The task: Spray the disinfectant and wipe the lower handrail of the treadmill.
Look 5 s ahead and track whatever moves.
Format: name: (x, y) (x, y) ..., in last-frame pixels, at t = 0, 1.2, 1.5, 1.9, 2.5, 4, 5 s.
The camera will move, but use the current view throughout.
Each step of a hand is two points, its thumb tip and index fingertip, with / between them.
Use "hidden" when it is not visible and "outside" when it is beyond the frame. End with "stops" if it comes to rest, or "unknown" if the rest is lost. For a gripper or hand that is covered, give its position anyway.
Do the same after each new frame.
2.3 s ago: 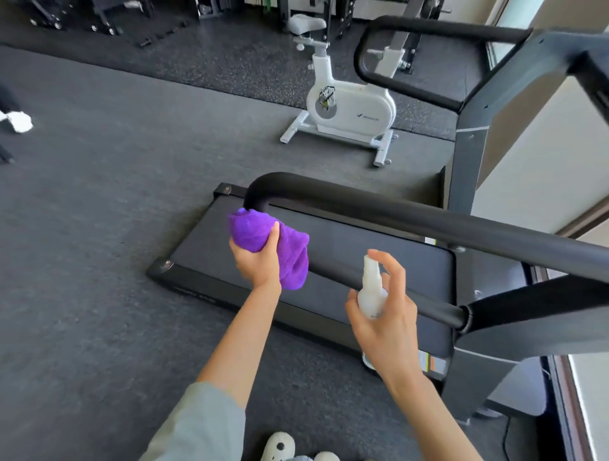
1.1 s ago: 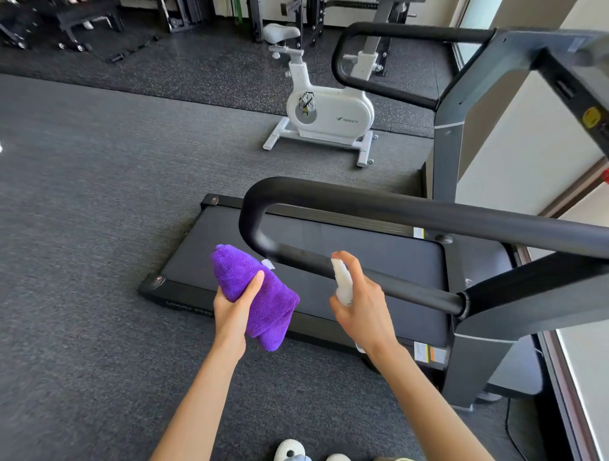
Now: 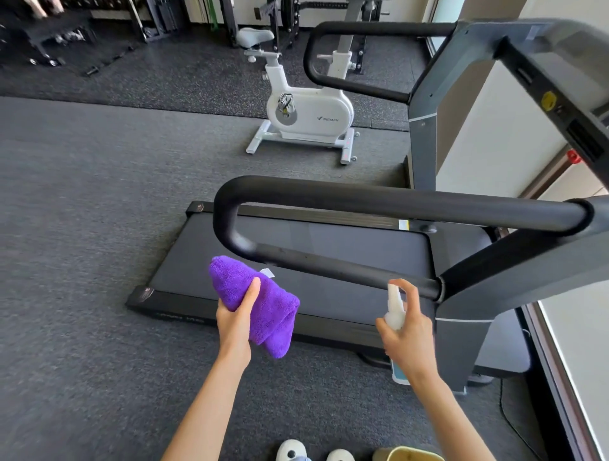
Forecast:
purple microfiber cloth: (259, 303) (269, 255) (296, 273) (290, 247) (283, 256) (312, 265) (366, 276)
small white spray bottle: (397, 332) (396, 323) (401, 334) (405, 337) (406, 326) (436, 335) (459, 346)
left hand: (257, 280)/(249, 278) (275, 234)/(249, 247) (298, 252)/(287, 260) (308, 258)/(268, 234) (307, 233)/(293, 237) (343, 249)/(324, 259) (400, 263)/(382, 273)
right hand: (382, 320)/(388, 285) (380, 314)/(384, 277) (385, 324)/(389, 287) (386, 328)/(393, 290) (387, 318)/(394, 282) (419, 323)/(432, 288) (438, 331)/(456, 296)

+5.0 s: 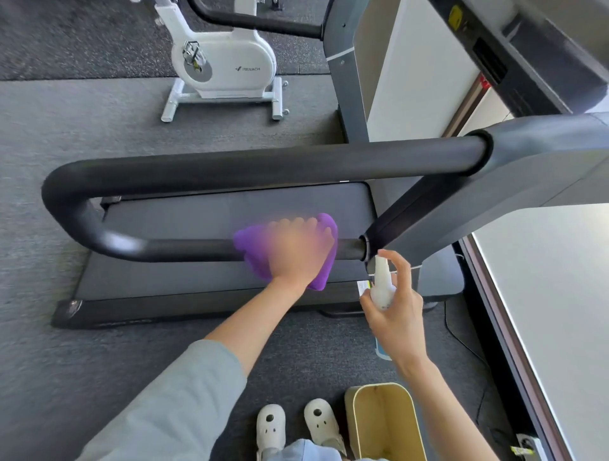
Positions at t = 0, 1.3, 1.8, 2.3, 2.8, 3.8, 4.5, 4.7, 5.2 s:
purple microfiber cloth: (288, 249) (317, 248) (293, 290) (330, 279) (336, 259) (246, 261) (204, 263) (106, 253) (46, 198)
small white spray bottle: (383, 306) (393, 322) (388, 332) (418, 341) (412, 337) (370, 317) (296, 317) (288, 313) (259, 309)
left hand: (320, 229)/(306, 242) (346, 266)/(323, 236) (284, 271)/(278, 271) (314, 262)/(299, 266) (320, 240)/(334, 246) (225, 237)/(230, 243) (192, 237)/(194, 243) (123, 233)/(99, 236) (57, 194)/(48, 170)
right hand: (365, 293)/(375, 256) (375, 305)/(385, 267) (370, 317)/(380, 278) (398, 327)/(403, 291) (393, 326)/(396, 289) (355, 309)/(352, 274) (285, 307)/(267, 274) (277, 303)/(258, 269) (250, 298)/(228, 266)

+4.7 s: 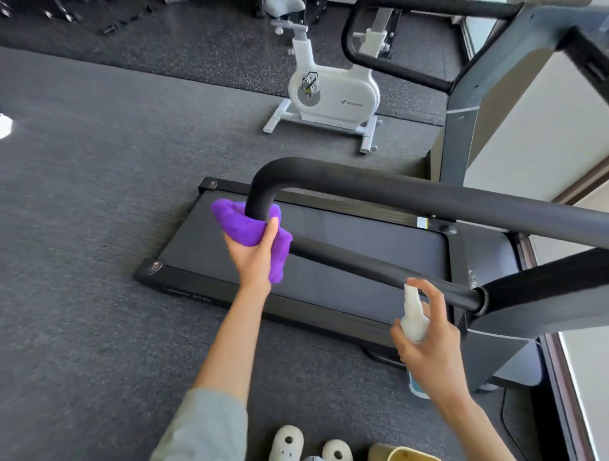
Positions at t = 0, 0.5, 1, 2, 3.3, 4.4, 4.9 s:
purple microfiber cloth: (255, 233) (259, 179) (315, 157) (561, 195) (279, 168) (295, 241) (301, 241)
small white spray bottle: (416, 339) (390, 325) (419, 326) (538, 366) (433, 323) (454, 347) (499, 358)
left hand: (277, 221)/(251, 217) (276, 179)/(261, 157) (390, 146)/(349, 151) outside/(608, 196) (302, 131)/(282, 157) (278, 227)/(278, 220) (325, 225)/(304, 238)
right hand: (395, 325)/(404, 288) (372, 312)/(379, 276) (400, 309)/(413, 273) (509, 344)/(550, 305) (410, 304)/(429, 266) (428, 331)/(445, 290) (469, 340)/(494, 301)

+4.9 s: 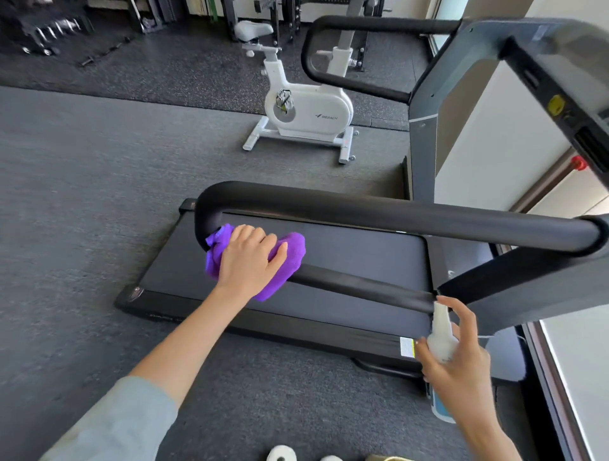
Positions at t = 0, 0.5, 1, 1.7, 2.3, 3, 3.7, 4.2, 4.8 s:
purple microfiber cloth: (257, 259) (310, 268) (366, 286) (274, 264) (384, 291) (248, 267) (219, 236) (209, 218) (210, 231)
small white spray bottle: (442, 359) (453, 360) (475, 389) (441, 361) (486, 397) (406, 360) (396, 357) (403, 346) (421, 368)
left hand: (278, 241)/(262, 255) (351, 258)/(335, 278) (401, 282)/(380, 286) (314, 248)/(298, 266) (427, 291)/(405, 280) (268, 252)/(254, 255) (250, 233)/(184, 228) (240, 210)/(178, 205) (235, 219)/(175, 215)
right hand: (419, 344)/(432, 304) (430, 343)/(448, 304) (447, 370)/(466, 331) (418, 344)/(436, 306) (457, 375)/(486, 337) (385, 347)/(395, 307) (377, 346)/(381, 305) (383, 335)/(387, 293) (399, 358)/(405, 316)

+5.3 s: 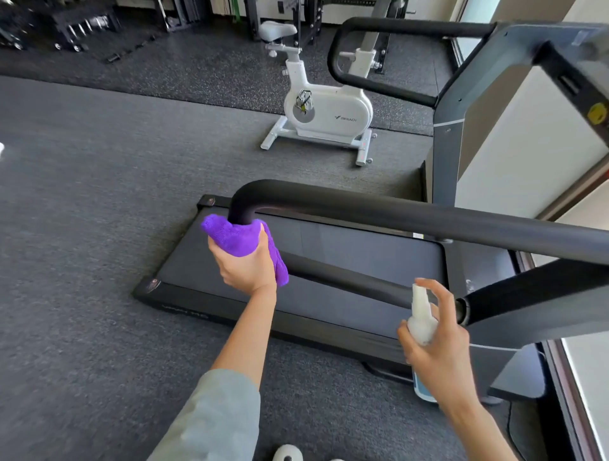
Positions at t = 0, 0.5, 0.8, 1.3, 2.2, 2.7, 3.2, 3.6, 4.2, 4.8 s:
purple microfiber cloth: (245, 242) (242, 239) (256, 253) (317, 273) (421, 309) (282, 268) (239, 227) (245, 203) (361, 200) (459, 216)
small white spray bottle: (422, 341) (424, 352) (423, 346) (454, 341) (537, 399) (416, 332) (379, 313) (366, 312) (393, 323) (470, 339)
left hand: (260, 227)/(211, 231) (260, 223)/(213, 221) (265, 228)/(222, 246) (324, 245)/(280, 273) (420, 278)/(389, 294) (281, 237)/(252, 254) (266, 226)/(234, 188) (285, 225)/(273, 158) (415, 238)/(406, 180) (541, 258)/(508, 198)
right hand: (400, 326)/(411, 287) (402, 339)/(413, 299) (401, 332)/(413, 294) (429, 324)/(449, 288) (503, 375)/(536, 340) (399, 318)/(409, 280) (365, 295)/(374, 260) (351, 296)/(359, 260) (379, 307)/(392, 270) (451, 320)/(476, 284)

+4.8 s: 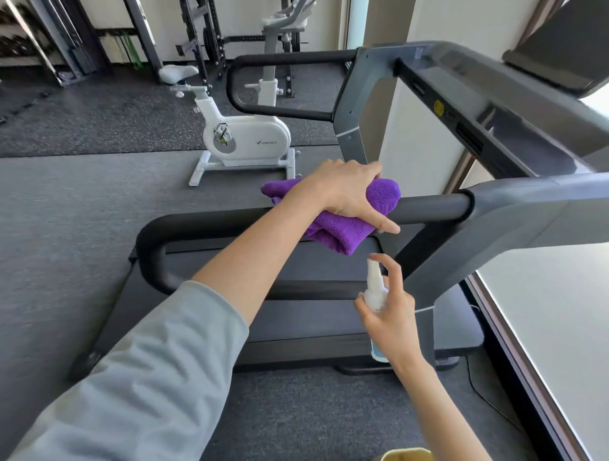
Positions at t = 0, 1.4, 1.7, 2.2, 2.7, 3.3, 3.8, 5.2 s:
purple microfiber cloth: (338, 209) (405, 205) (401, 202) (499, 188) (463, 200) (494, 206) (466, 224) (394, 223)
small white spray bottle: (377, 308) (599, 276) outside (596, 280) (598, 282) outside outside (477, 271)
left hand: (399, 227)/(370, 186) (482, 206)/(443, 180) (471, 223)/(447, 170) (595, 198)/(562, 153) (556, 199)/(522, 161) (585, 199)/(548, 167) (547, 207)/(507, 179) (468, 203)/(416, 184)
right hand: (362, 298)/(367, 261) (576, 256)/outside (584, 256)/outside (569, 260)/outside (568, 261)/outside (606, 272)/outside (592, 281)/outside (456, 257)/(487, 219)

